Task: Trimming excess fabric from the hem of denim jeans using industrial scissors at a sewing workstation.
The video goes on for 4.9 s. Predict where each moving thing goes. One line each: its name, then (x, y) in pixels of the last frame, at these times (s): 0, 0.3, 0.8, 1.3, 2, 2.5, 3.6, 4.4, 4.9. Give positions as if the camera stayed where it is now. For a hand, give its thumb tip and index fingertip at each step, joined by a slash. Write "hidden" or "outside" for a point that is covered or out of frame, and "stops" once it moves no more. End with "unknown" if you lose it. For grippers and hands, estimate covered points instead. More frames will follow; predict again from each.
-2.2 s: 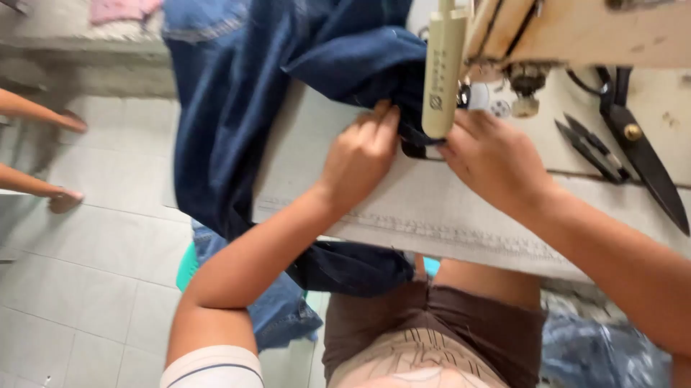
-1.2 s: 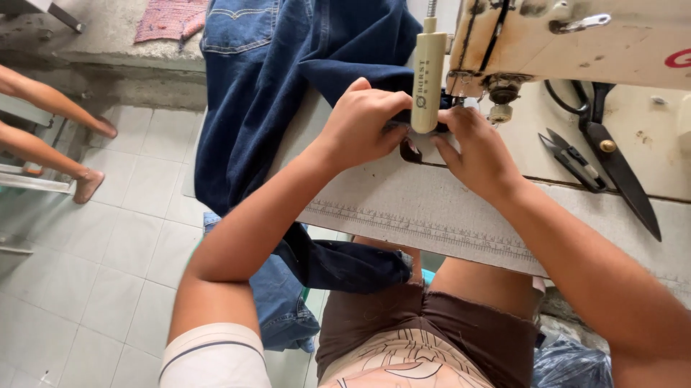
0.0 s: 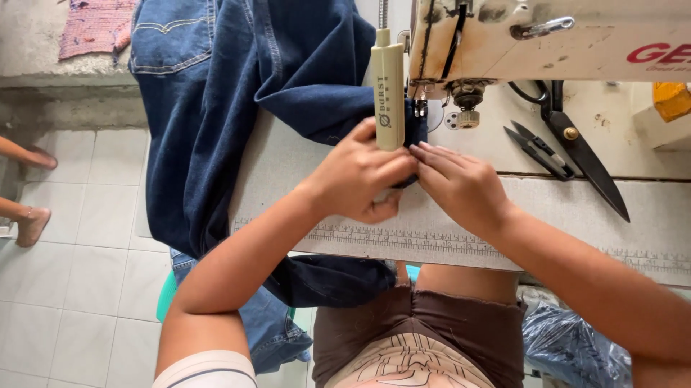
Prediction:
dark blue denim jeans: (235, 99) (236, 91) (235, 93) (240, 92) (243, 97) (244, 96) (235, 100) (249, 91) (250, 91)
left hand: (404, 193)/(411, 170) (410, 172)/(396, 142) (411, 174)/(388, 152) (413, 171)/(387, 152) (411, 154)/(403, 135) (409, 137)/(402, 116) (357, 167)/(362, 162) (362, 132)/(384, 126) (387, 173)/(358, 170)
right hand: (414, 166)/(411, 162) (413, 169)/(410, 161) (411, 169)/(407, 159) (411, 167)/(406, 156) (416, 162)/(409, 147) (414, 153)/(406, 136) (405, 144)/(406, 130) (407, 140)/(401, 121) (399, 150)/(402, 149)

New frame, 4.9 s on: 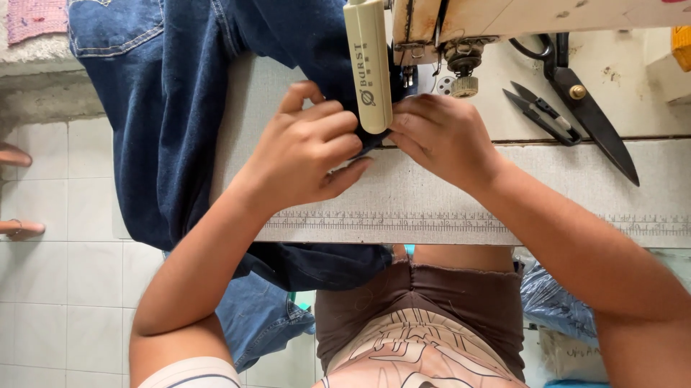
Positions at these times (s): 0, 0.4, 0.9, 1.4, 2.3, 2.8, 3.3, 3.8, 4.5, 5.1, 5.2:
dark blue denim jeans: (207, 73) (207, 74) (207, 69) (205, 68) (208, 71) (203, 87) (202, 92) (197, 96) stops
left hand: (375, 158)/(342, 156) (395, 177)/(400, 145) (393, 160)/(378, 133) (390, 138)/(383, 105) (365, 119)/(366, 101) (340, 142)/(334, 121) (331, 92)/(314, 122) (344, 109)/(324, 129) (358, 126)/(342, 136) (349, 129)/(338, 133) (347, 128)/(333, 128)
right hand: (388, 128)/(391, 126) (409, 161)/(400, 154) (410, 158)/(398, 150) (406, 141)/(398, 133) (406, 116)/(395, 112) (395, 124)/(388, 102) (357, 119)/(366, 103) (373, 130)/(375, 130) (293, 372)/(294, 367) (336, 150)/(334, 134) (349, 156)/(329, 155)

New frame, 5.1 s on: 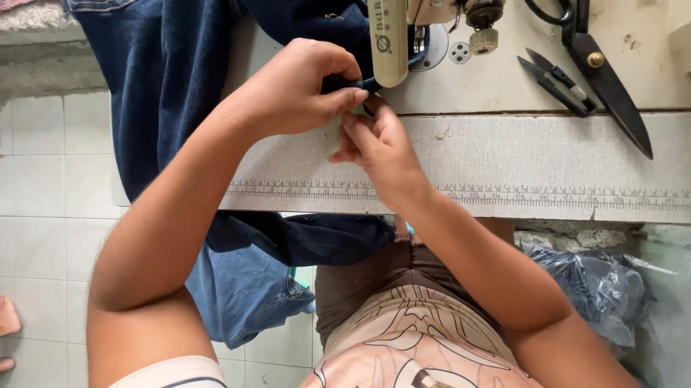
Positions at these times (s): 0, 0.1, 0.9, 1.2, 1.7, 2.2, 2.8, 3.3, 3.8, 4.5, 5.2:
dark blue denim jeans: (205, 48) (205, 52) (207, 42) (205, 47) (206, 47) (207, 47) (211, 36) (216, 20) (216, 20) (211, 32) (209, 23)
left hand: (359, 94)/(349, 98) (358, 93)/(343, 93) (356, 81)/(352, 76) (351, 90)/(340, 87) (373, 72)/(359, 86) (372, 89)/(364, 72) (418, 151)/(420, 102) (405, 128)/(397, 73) (403, 91)/(397, 40) (351, 85)/(350, 78) (405, 152)/(419, 97)
right hand: (346, 116)/(344, 101) (359, 123)/(338, 122) (295, 303)/(292, 305) (318, 322)/(328, 312) (408, 86)/(393, 71) (404, 74)/(396, 64) (418, 117)/(419, 119) (421, 117)/(414, 106) (422, 88)/(411, 84) (414, 90)/(409, 83) (427, 122)/(415, 104)

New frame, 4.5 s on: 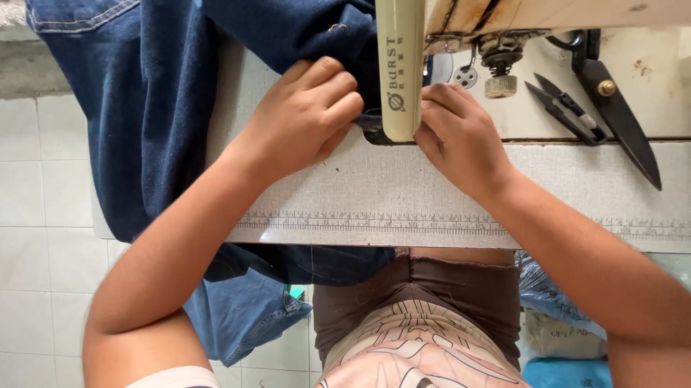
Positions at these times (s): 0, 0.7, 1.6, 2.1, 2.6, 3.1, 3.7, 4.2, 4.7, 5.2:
dark blue denim jeans: (192, 65) (190, 56) (194, 44) (197, 62) (217, 49) (204, 52) (206, 62) (203, 60) (200, 60) (194, 60)
left hand: (347, 117)/(346, 111) (406, 188)/(420, 130) (433, 154)/(405, 108) (416, 75)/(403, 87) (352, 103)/(373, 94) (411, 75)/(403, 80) (367, 84)/(389, 74) (399, 115)/(412, 94) (400, 84)/(395, 95) (383, 123)/(373, 119)
right hand: (413, 118)/(408, 112) (427, 152)/(414, 133) (422, 158)/(415, 135) (421, 149)/(413, 133) (424, 149)/(414, 134) (419, 146)/(413, 131) (420, 147)/(414, 134) (421, 144)/(414, 130) (421, 121)/(415, 103) (420, 122)/(413, 107)

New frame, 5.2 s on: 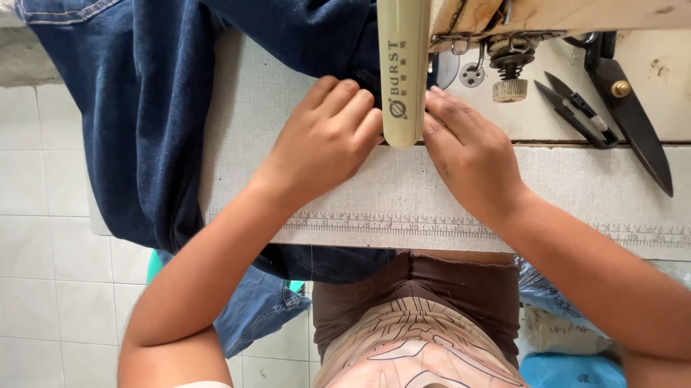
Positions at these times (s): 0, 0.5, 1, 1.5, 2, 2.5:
left hand: (383, 128)/(373, 124) (425, 161)/(412, 124) (423, 146)/(405, 111) (420, 129)/(399, 108) (416, 113)/(400, 103) (421, 116)/(405, 91)
right hand: (422, 127)/(414, 111) (426, 143)/(416, 125) (420, 133)/(413, 119) (417, 140)/(421, 126) (411, 144)/(419, 114) (400, 148)/(414, 106)

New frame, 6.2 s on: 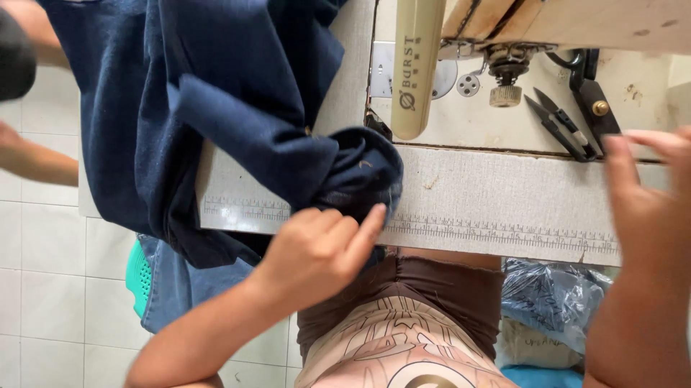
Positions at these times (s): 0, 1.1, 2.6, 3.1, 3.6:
dark blue denim jeans: (221, 108) (223, 147) (241, 134) (233, 139) (234, 146)
small black thread snips: (561, 127) (416, 191) (424, 141) (396, 181) hidden
left hand: (364, 231)/(383, 209) (410, 220)/(407, 197) (436, 159)/(436, 130) (405, 189)/(388, 189) (416, 186)/(404, 189)
right hand: (587, 137)/(605, 132) (403, 224)/(425, 160) (447, 196)/(430, 145) (409, 230)/(434, 187) (422, 230)/(450, 173)

